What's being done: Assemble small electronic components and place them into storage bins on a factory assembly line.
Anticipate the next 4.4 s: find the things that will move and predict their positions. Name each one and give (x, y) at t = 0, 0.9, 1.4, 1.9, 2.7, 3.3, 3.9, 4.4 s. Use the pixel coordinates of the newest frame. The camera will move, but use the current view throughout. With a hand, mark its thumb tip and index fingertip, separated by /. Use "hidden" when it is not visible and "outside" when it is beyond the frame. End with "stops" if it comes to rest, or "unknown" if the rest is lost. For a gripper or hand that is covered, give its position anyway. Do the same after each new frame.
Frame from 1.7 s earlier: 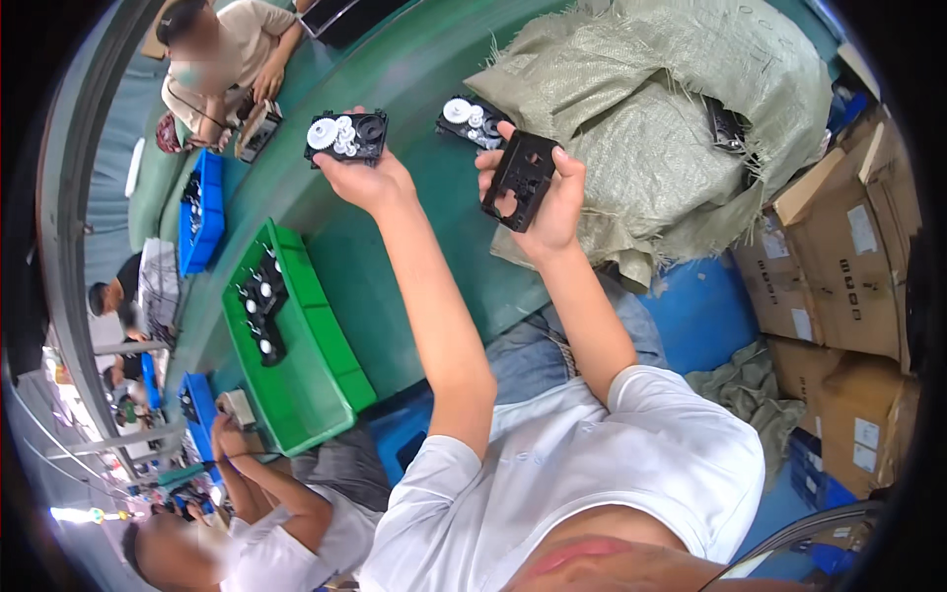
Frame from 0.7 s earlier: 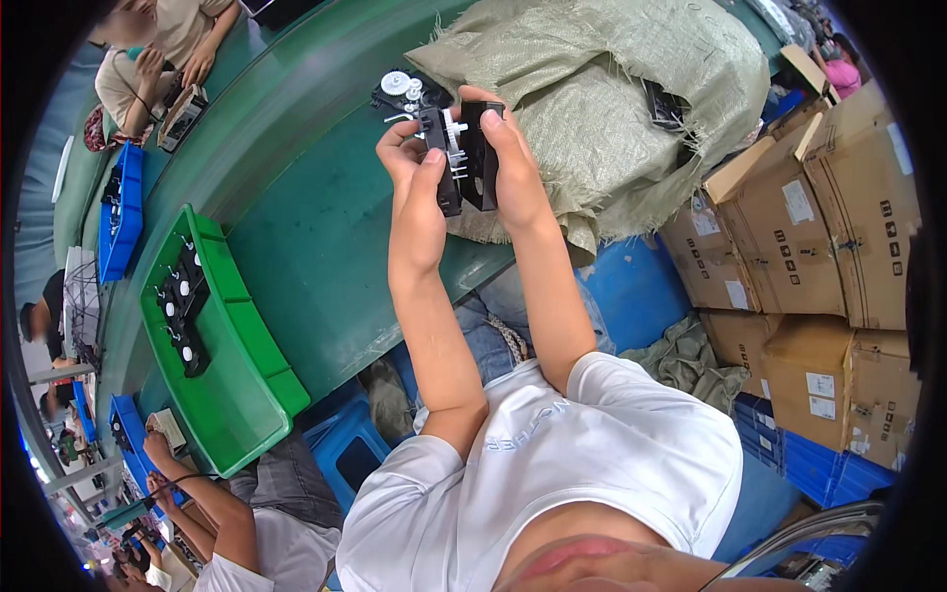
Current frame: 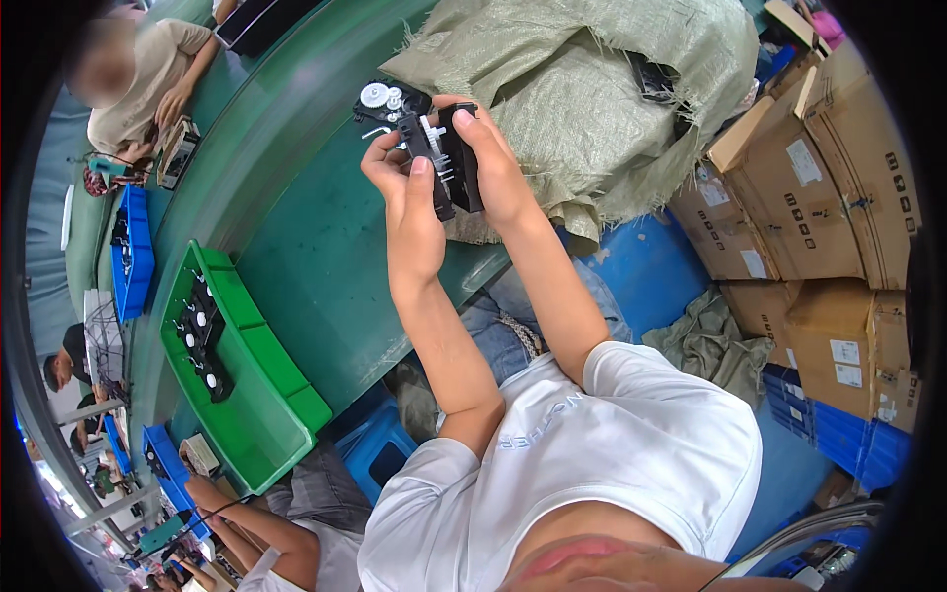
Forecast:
black gearbox with white gears: (429, 163) (449, 157) (423, 183) (480, 167) (496, 173) (501, 169) (393, 272) (226, 353)
black plastic cover: (462, 157) (478, 161) (450, 179) (498, 193) (519, 193) (521, 185) (413, 267) (230, 355)
left hand: (419, 163)/(396, 136) (452, 164)/(421, 136) (458, 214)/(405, 158) (466, 230)/(458, 175) (485, 227)/(481, 173) (486, 218)/(476, 174) (425, 308)/(369, 278) (235, 360)/(217, 361)
right hand: (464, 117)/(434, 104) (479, 121)/(441, 109) (463, 133)/(428, 123) (533, 129)/(484, 127) (557, 135)/(512, 131) (542, 133)/(509, 128) (417, 188)/(378, 191) (404, 198)/(380, 204)

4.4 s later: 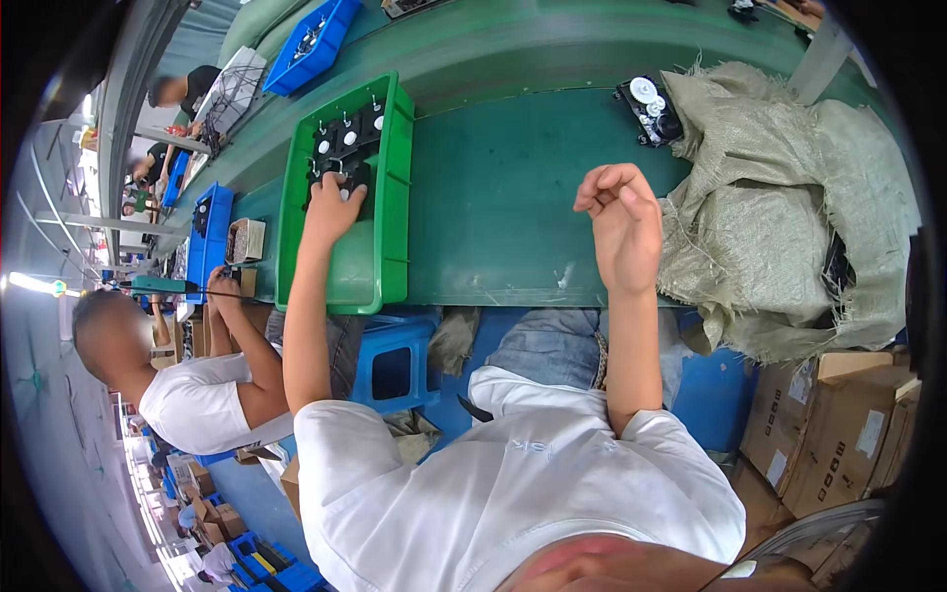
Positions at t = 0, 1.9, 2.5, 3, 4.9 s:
left hand: (353, 191)/(334, 179) (374, 153)/(378, 132) (363, 156)/(356, 127) (358, 159)/(348, 127) (488, 21)/(453, 4)

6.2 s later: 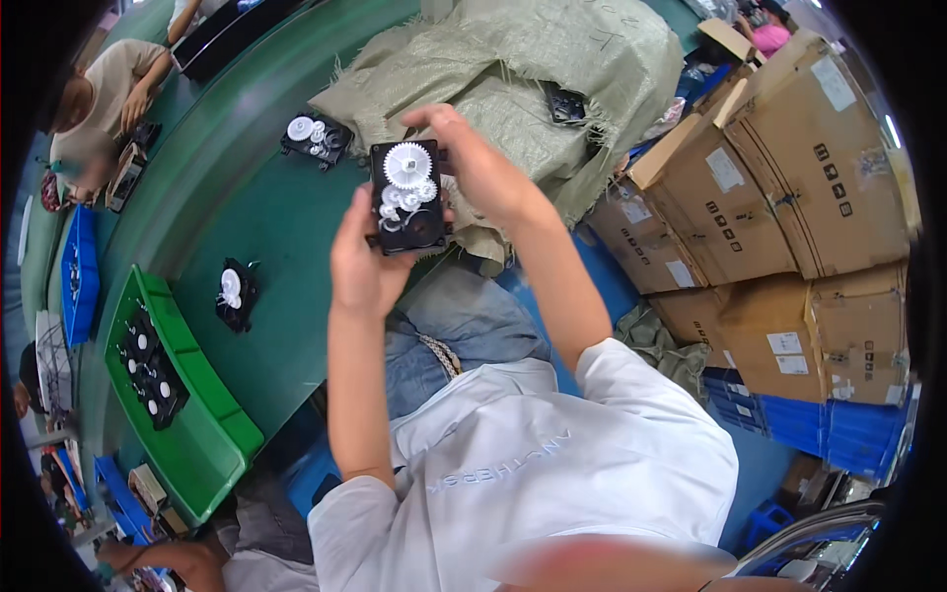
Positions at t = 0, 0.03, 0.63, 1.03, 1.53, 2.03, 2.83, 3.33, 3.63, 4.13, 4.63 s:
black gearbox with white gears: (407, 195) (412, 194) (427, 115) (402, 137) (386, 151) (390, 154) (388, 155) (376, 158) (370, 164) (377, 166) (366, 199)
black plastic cover: hidden hidden (588, 87) (580, 117) (472, 138) (432, 128) (431, 132) (418, 138) (416, 148) (429, 161) (407, 203)
left hand: (362, 185)/(414, 172) (369, 184)/(418, 168) (397, 117)/(421, 88) (401, 143)/(405, 118) (386, 148)/(384, 124) (397, 148)/(372, 131) (396, 149)/(375, 129) (394, 155)/(370, 138) (387, 160)/(363, 139) (404, 197)/(394, 149) (392, 244)/(366, 194)
right hand: (446, 112)/(404, 127) (458, 111)/(425, 119) (586, 96)/(613, 73) (601, 120)/(620, 76) (497, 159)/(501, 110) (458, 152)/(438, 101) (451, 158)/(429, 106) (445, 167)/(423, 115) (436, 178)/(412, 124) (426, 173)/(410, 103) (445, 149)/(382, 108)

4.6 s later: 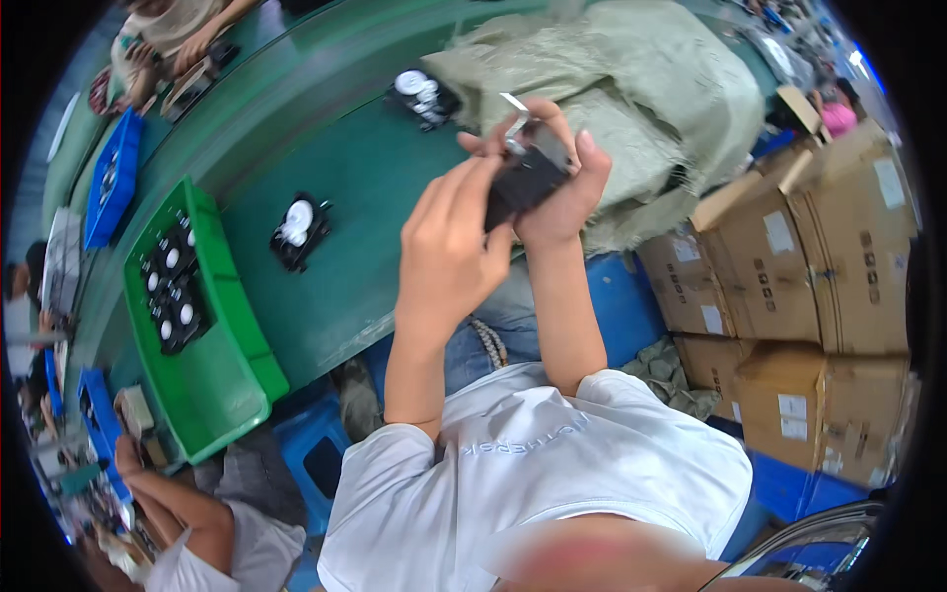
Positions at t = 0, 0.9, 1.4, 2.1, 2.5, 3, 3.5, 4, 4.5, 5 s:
black gearbox with white gears: (521, 170) (196, 292) (183, 298) hidden hidden hidden hidden (211, 296) stops
black plastic cover: (533, 186) (200, 296) (187, 303) hidden hidden hidden hidden hidden hidden hidden
black gearbox with white gears: hidden hidden outside outside outside (372, 2) outside (465, 86) (292, 187) (291, 186)
black plastic cover: hidden hidden hidden (688, 178) (699, 183) (688, 196) (675, 192) (652, 225) (439, 173) (431, 149)
left hand: (501, 221)/(498, 166) (210, 281)/(202, 285) (179, 271)/(170, 270) (344, 47)/(336, 46) (341, 14)/(336, 20) (331, 11)/(339, 18) outside (320, 108)/(350, 62) (255, 206)/(274, 155) (278, 203)/(298, 153)
right hand: (583, 149)/(528, 90) (555, 156)/(523, 135) (654, 198)/(664, 190) (682, 182)/(699, 190) (688, 178)/(703, 197) (687, 181)/(697, 198) (678, 184)/(685, 198) (649, 218)/(645, 208) (470, 179)/(452, 145) (456, 186)/(413, 144)

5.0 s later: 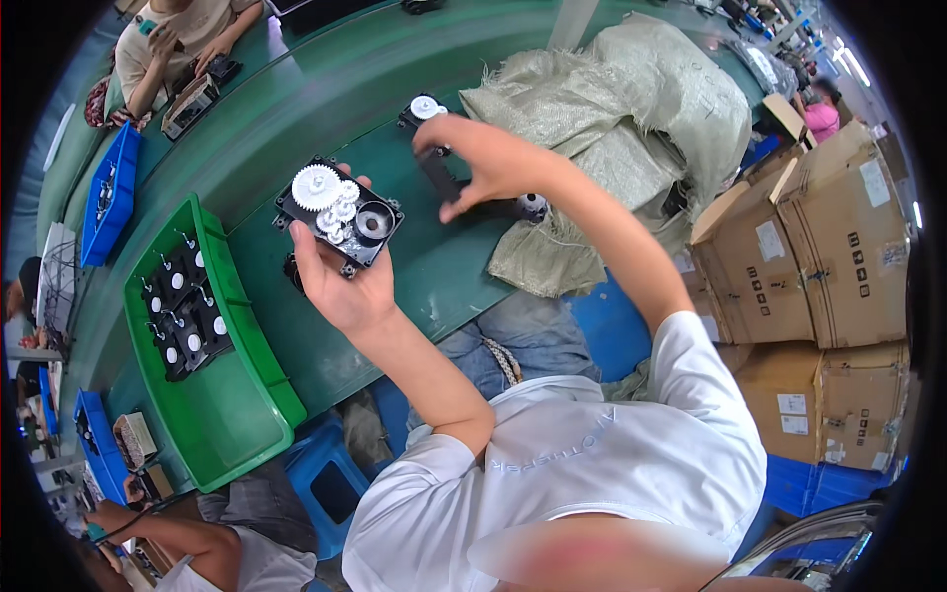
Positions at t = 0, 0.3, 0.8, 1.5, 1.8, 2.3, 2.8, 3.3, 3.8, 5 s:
black gearbox with white gears: (339, 215) (379, 204) (429, 194) (434, 194) (435, 193) (433, 191) (419, 195) (405, 192) (198, 401) hidden
black plastic cover: (440, 175) (469, 146) (461, 165) (464, 165) (467, 167) (466, 171) (451, 171) (438, 174) (208, 393) hidden
black plastic cover: (525, 206) (525, 206) (525, 206) (525, 206) (525, 206) (525, 206) (525, 206) (525, 206) (525, 206) (518, 183)
left hand: (292, 230)/(309, 179) (337, 208)/(345, 172) (405, 178)/(372, 169) (420, 174)/(384, 168) (429, 172)/(387, 168) (442, 171)/(402, 167) (421, 171)/(394, 174) (441, 195)/(392, 168) (226, 403)/(182, 393) (222, 126)/(230, 137)
right hand: (464, 211)/(422, 170) (470, 189)/(479, 129) (481, 203)/(470, 166) (490, 207)/(474, 173) (494, 207)/(479, 169) (496, 201)/(474, 161) (481, 197)/(440, 130) (465, 211)/(426, 137) (355, 319)/(318, 305) (544, 239)/(534, 203)

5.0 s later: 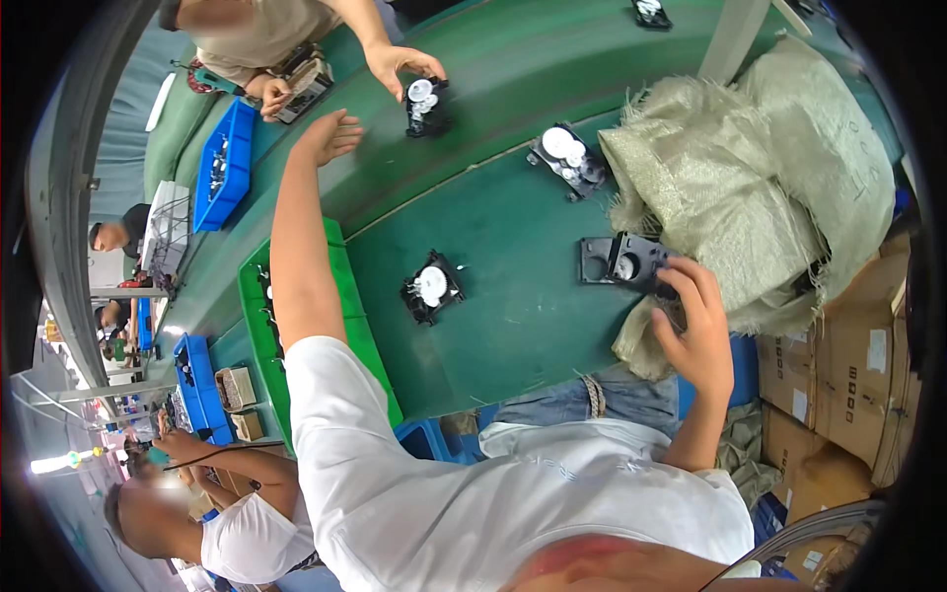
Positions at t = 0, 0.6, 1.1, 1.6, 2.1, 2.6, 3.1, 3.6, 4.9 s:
black gearbox with white gears: (426, 105) (460, 166) (468, 165) (508, 173) (547, 265) (567, 269) (574, 277) (580, 278) (316, 360)
black plastic cover: (645, 263) (651, 265) (647, 273) (646, 279) (695, 318) (644, 336) (616, 350) (611, 356) (324, 373)
left hand: (340, 113)/(350, 122) (426, 124)/(441, 134) (442, 132)/(460, 137) (457, 180)/(488, 148) (497, 295)/(532, 224) (542, 297)/(522, 230) (577, 299)/(544, 233) (588, 299)/(557, 242) (324, 367)/(304, 353)
right hand: (660, 315)/(659, 277) (654, 279)/(660, 233) (658, 261)/(621, 202) (668, 275)/(675, 206) (716, 329)/(743, 248) (649, 335)/(664, 234) (617, 334)/(617, 245) (625, 319)/(625, 233) (555, 327)/(536, 265)

